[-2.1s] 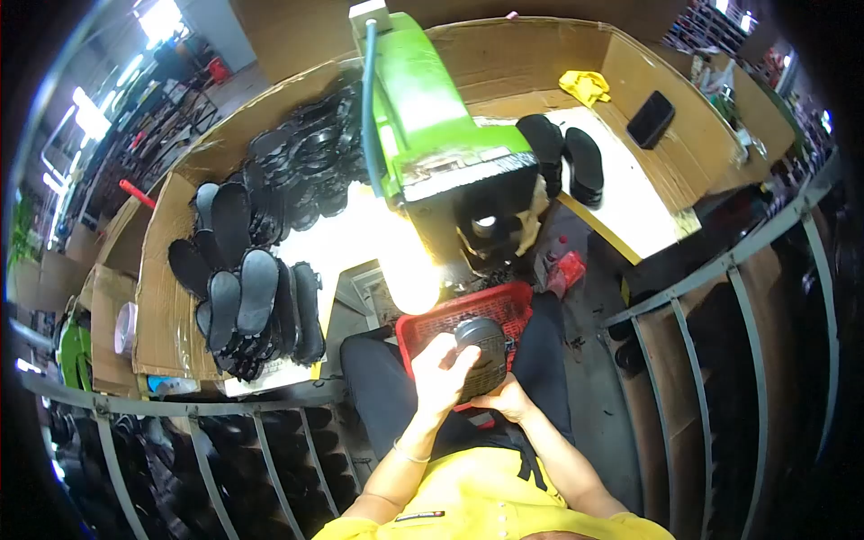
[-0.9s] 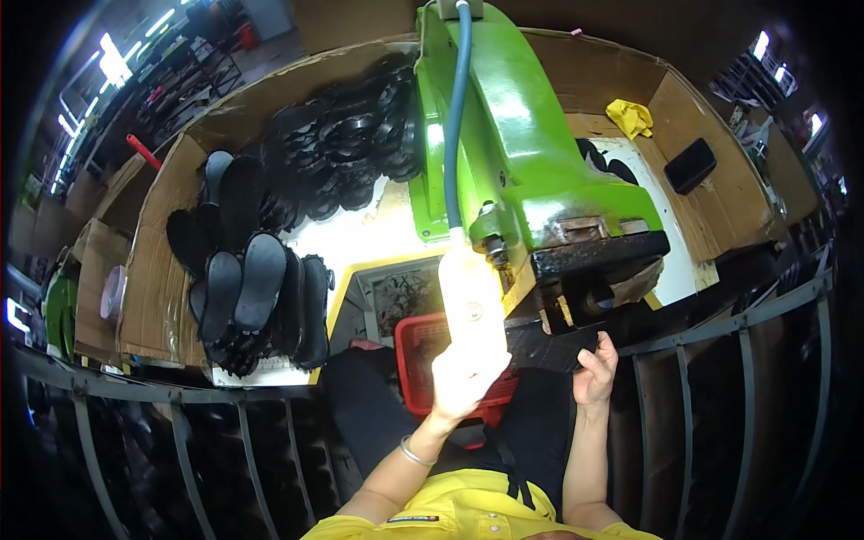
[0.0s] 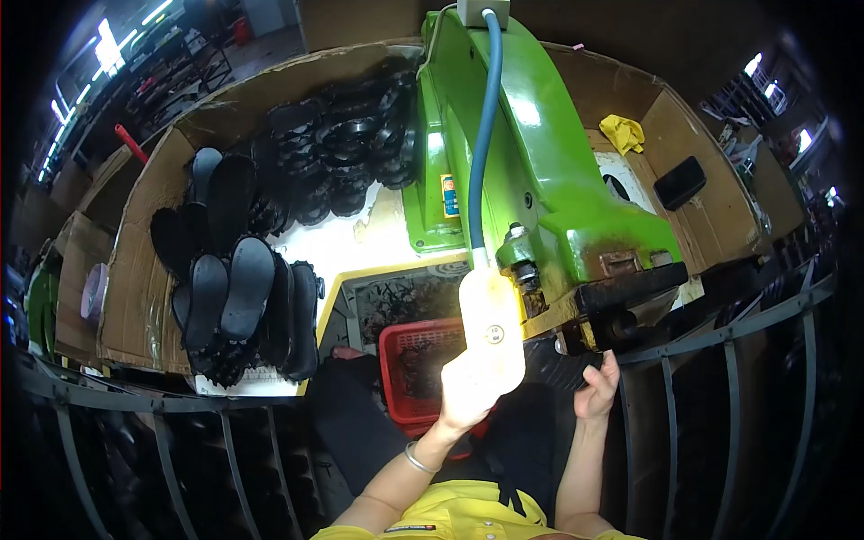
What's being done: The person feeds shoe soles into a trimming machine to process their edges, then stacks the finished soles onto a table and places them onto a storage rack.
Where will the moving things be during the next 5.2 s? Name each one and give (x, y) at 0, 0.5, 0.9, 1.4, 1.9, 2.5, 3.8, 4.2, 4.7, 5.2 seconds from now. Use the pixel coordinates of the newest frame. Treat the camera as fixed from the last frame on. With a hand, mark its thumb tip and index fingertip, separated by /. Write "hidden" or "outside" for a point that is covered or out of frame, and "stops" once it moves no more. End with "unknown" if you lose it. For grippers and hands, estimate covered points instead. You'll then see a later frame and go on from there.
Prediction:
black shoe sole: (543, 362) (480, 370) (468, 376) (515, 361) (513, 368) (538, 362) (505, 381) (511, 368) (521, 375) (522, 372)
left hand: (507, 365)/(503, 349) (437, 386)/(426, 361) (456, 399)/(450, 387) (473, 375)/(468, 366) (505, 367)/(498, 360) (511, 368)/(498, 346) (491, 376)/(491, 358) (475, 368)/(464, 350) (509, 370)/(503, 362) (490, 390)/(497, 376)
right hand: (587, 369)/(595, 347) (536, 364)/(545, 331) (501, 364)/(516, 325) (523, 353)/(536, 332) (485, 415)/(486, 390) (589, 327)/(594, 317) (507, 412)/(512, 400) (548, 371)/(557, 361) (526, 404)/(532, 394) (549, 372)/(559, 349)

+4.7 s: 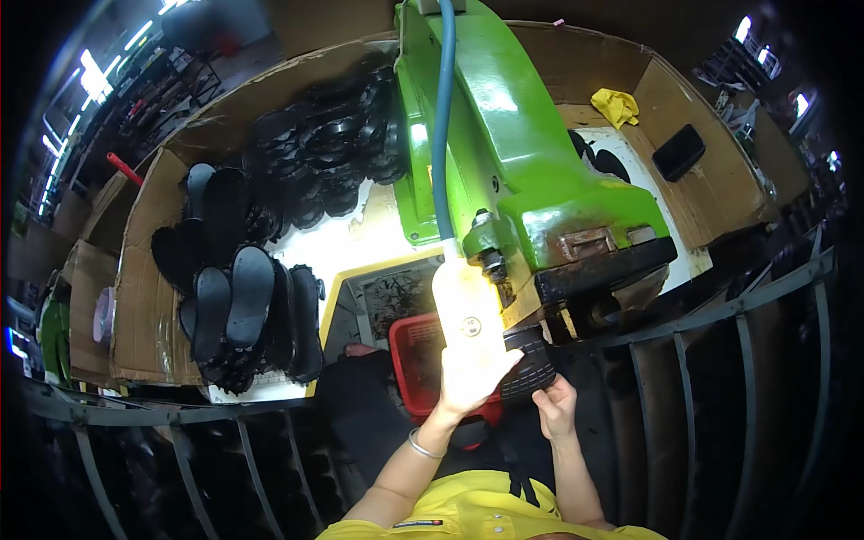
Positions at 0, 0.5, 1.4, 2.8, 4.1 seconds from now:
left hand: (510, 358)/(503, 350) (489, 379)/(495, 366) (278, 411)/(277, 413) unknown
right hand: (532, 391)/(538, 381) (552, 357)/(562, 333) (619, 212)/(626, 195) (429, 445)/(418, 436) (368, 452)/(354, 416)

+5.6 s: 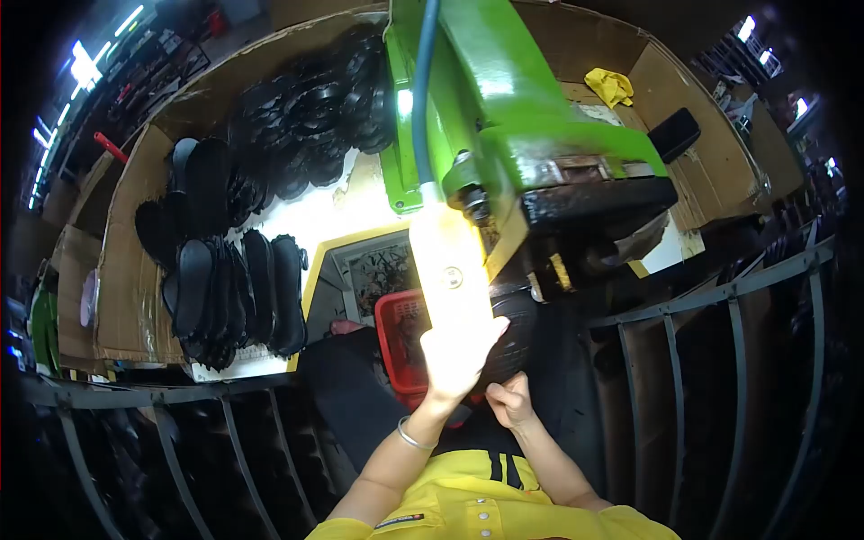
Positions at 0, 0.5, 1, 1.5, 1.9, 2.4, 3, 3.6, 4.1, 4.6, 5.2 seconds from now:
black shoe sole: (505, 337) (508, 340) (536, 325) (456, 328) (487, 312) (525, 330) (436, 334) (498, 325) (499, 328) (649, 157) hidden
black shoe sole: (288, 293) (288, 293) (288, 293) (288, 293) (288, 293) (288, 293) (288, 293) (288, 293) (288, 293) (288, 293) (436, 346)
left hand: (493, 325)/(485, 317) (491, 322)/(482, 324) (495, 333)/(478, 311) (412, 347)/(396, 334) (484, 336)/(474, 312) (483, 333)/(472, 320) (388, 338)/(374, 326) (483, 325)/(475, 320) (476, 344)/(468, 333) (323, 344)/(299, 312) (395, 357)/(364, 342)
right hand: (487, 387)/(485, 363) (506, 385)/(506, 363) (579, 328)/(588, 309) (507, 317)/(519, 281) (494, 319)/(498, 285) (562, 334)/(570, 318) (486, 323)/(504, 276) (489, 349)/(502, 327) (520, 337)/(546, 304) (656, 193)/(662, 179) (496, 353)/(502, 293)

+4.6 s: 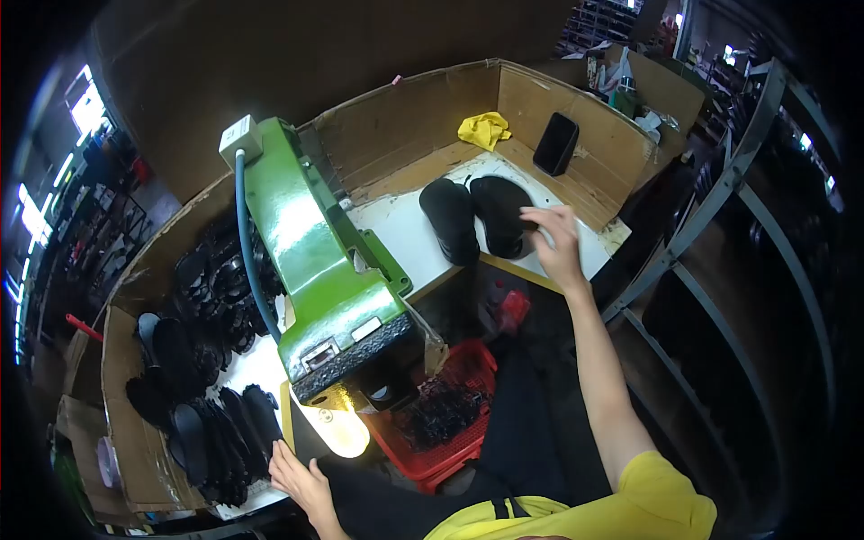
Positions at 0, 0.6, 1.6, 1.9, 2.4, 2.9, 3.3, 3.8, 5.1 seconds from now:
black shoe sole: (263, 417) (383, 444) (395, 424) (399, 433) (431, 423) (436, 419) (414, 405) (392, 432) (427, 411)
left hand: (311, 464)/(281, 445) (354, 461)/(325, 457) (368, 441)/(339, 437) (373, 464)/(347, 449) (391, 420)/(390, 405) (363, 440)/(343, 430) (395, 414)/(376, 408) (362, 443)/(347, 446) (399, 432)/(382, 422)
right hand: (532, 230)/(529, 216) (440, 431)/(432, 378) (444, 388)/(444, 365) (421, 414)/(420, 394) (461, 397)/(466, 380) (485, 394)/(490, 376) (461, 367)/(459, 346) (423, 407)/(422, 388) (469, 380)/(469, 360)

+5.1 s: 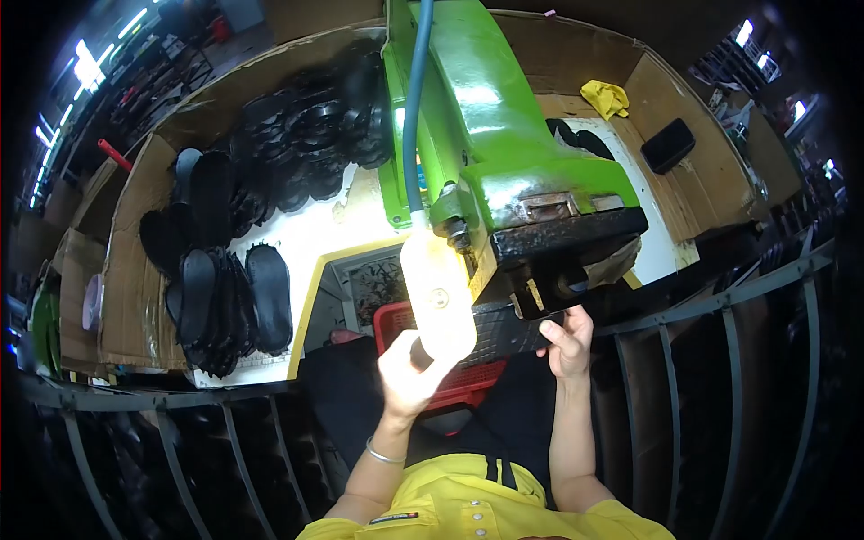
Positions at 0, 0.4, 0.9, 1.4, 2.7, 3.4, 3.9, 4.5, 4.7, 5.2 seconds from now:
black shoe sole: (494, 337) (475, 350) (516, 343) (448, 342) (488, 331) (542, 323) (516, 325) (585, 177) (599, 138) (559, 131)
left hand: (455, 350)/(440, 333) (463, 346)/(451, 339) (490, 340)/(475, 316) (406, 364)/(387, 343) (439, 345)/(423, 330) (472, 341)/(458, 346) (469, 342)/(433, 305) (433, 344)/(402, 307) (312, 342)/(288, 303) (296, 354)/(285, 344)
right hand: (543, 322)/(546, 301) (490, 370)/(489, 345) (545, 364)/(549, 342) (510, 322)/(522, 289) (531, 314)/(547, 293) (583, 328)/(588, 314) (569, 302)/(576, 304) (602, 345)/(610, 332) (602, 191)/(602, 181) (540, 280)/(546, 261)

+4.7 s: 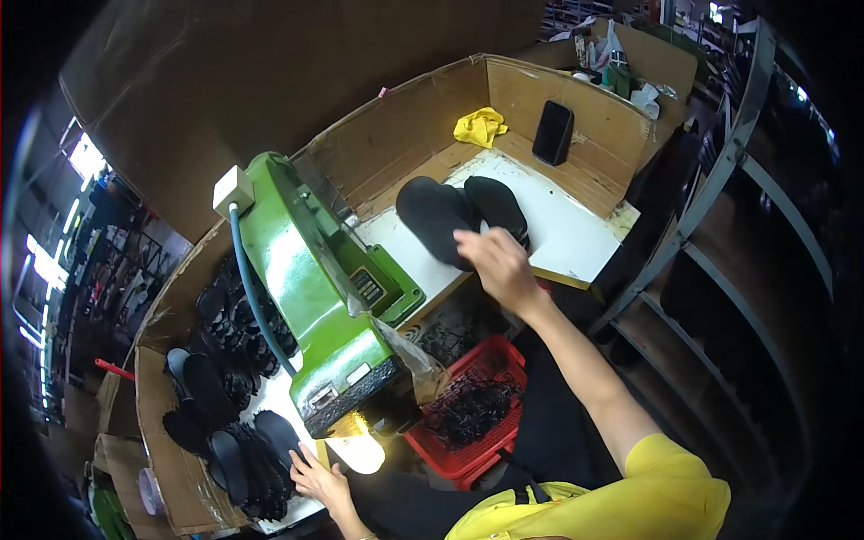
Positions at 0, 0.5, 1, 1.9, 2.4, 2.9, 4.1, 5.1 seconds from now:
black shoe sole: (439, 219) (412, 229) stops
black shoe sole: (279, 439) (291, 450) (419, 455) (406, 438) (437, 417) (479, 408) (406, 446) (479, 406)
left hand: (334, 469)/(300, 448) (324, 482)/(312, 479) (400, 461)/(372, 451) (399, 457)/(377, 457) (438, 421)/(432, 417) (459, 419)/(440, 404) (396, 469)/(385, 466) (457, 412)/(433, 398)
right hand: (474, 256)/(467, 250) (476, 347)/(471, 331) (475, 446)/(465, 413) (458, 409)/(455, 376) (454, 433)/(448, 406) (532, 377)/(528, 359) (430, 424)/(425, 401) (517, 378)/(520, 363)

